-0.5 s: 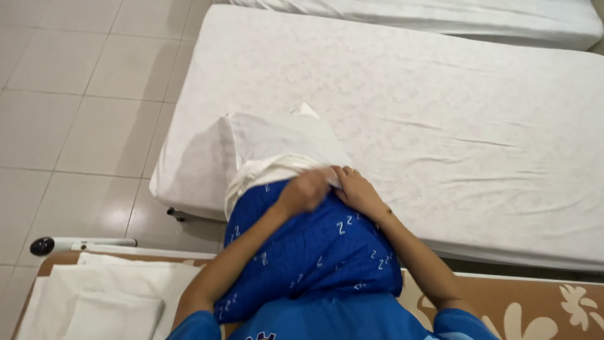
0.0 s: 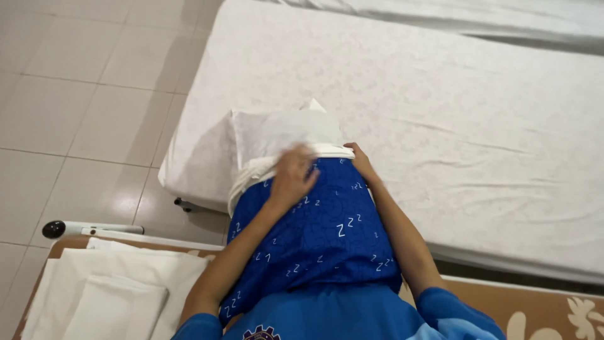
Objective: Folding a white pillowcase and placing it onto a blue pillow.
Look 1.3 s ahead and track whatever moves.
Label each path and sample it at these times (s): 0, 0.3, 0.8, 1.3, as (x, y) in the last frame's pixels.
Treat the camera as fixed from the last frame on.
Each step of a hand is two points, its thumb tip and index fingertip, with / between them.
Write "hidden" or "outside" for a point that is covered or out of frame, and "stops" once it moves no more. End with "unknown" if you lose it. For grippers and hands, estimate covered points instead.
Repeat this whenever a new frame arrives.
white pillowcase: (283, 140) (292, 138) (289, 140) (292, 129)
blue patterned pillow: (310, 227) (315, 229) (320, 224) (297, 227)
left hand: (322, 179)/(319, 160) (331, 161)/(326, 136) (344, 142)/(342, 142) (303, 135)/(300, 123)
right hand: (345, 158)/(347, 150) (361, 185)/(363, 172) (356, 194)/(360, 199) (329, 200)/(336, 206)

